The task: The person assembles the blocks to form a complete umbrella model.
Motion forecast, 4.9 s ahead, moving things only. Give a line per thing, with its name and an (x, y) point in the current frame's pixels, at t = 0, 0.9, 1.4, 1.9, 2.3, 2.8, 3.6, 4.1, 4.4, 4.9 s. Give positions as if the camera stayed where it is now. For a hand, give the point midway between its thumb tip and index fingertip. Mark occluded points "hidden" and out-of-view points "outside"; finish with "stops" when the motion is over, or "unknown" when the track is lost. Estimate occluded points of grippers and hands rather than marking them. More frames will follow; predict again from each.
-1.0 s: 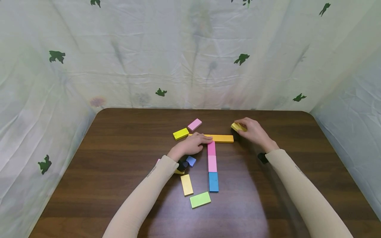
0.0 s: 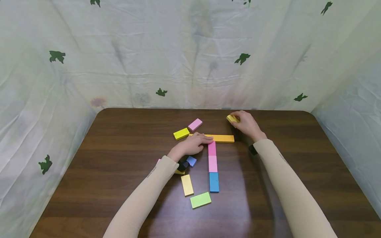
right hand: (225, 119) (225, 119) (225, 121) (225, 121) (225, 121) (228, 123) (228, 127) unknown

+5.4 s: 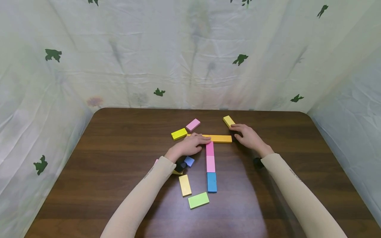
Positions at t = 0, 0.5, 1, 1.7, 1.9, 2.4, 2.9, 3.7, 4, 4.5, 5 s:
light green rectangular block: (198, 200) (198, 200) (198, 200) (198, 200) (198, 200) (198, 200) (199, 201) (198, 198) (201, 189) (208, 173) (219, 155)
right hand: (227, 131) (225, 133) (221, 143) (207, 167) (203, 176) (197, 194) (195, 200) (194, 197) (196, 189) (204, 174) (214, 157)

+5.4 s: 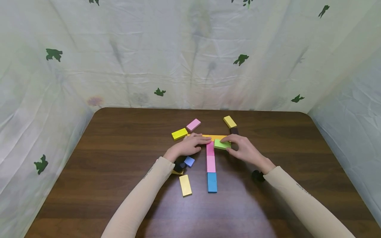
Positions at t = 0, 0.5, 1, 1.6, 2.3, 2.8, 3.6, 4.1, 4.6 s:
light green rectangular block: (223, 144) (222, 134) (222, 128) (220, 123) (217, 120) (217, 123) (215, 120) stops
right hand: (218, 146) (218, 135) (217, 129) (216, 123) (214, 120) (214, 122) (215, 122) stops

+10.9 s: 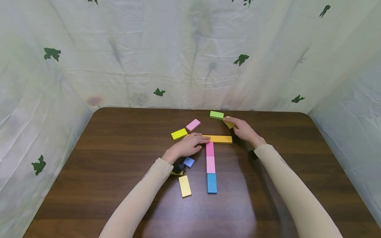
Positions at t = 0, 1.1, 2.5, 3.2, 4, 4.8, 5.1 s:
light pink rectangular block: (193, 125) (193, 125) (193, 125) (195, 123) (198, 119) (200, 117) (201, 116)
left hand: (200, 143) (188, 134) (187, 126) (190, 122) stops
right hand: (224, 122) (211, 141) (209, 144) unknown

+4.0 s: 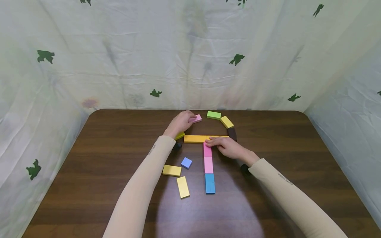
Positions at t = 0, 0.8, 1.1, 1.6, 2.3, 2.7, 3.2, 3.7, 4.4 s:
left hand: (189, 119) (189, 123) (190, 122) (191, 121) (191, 120) (192, 120) (192, 120) (189, 120) (179, 126)

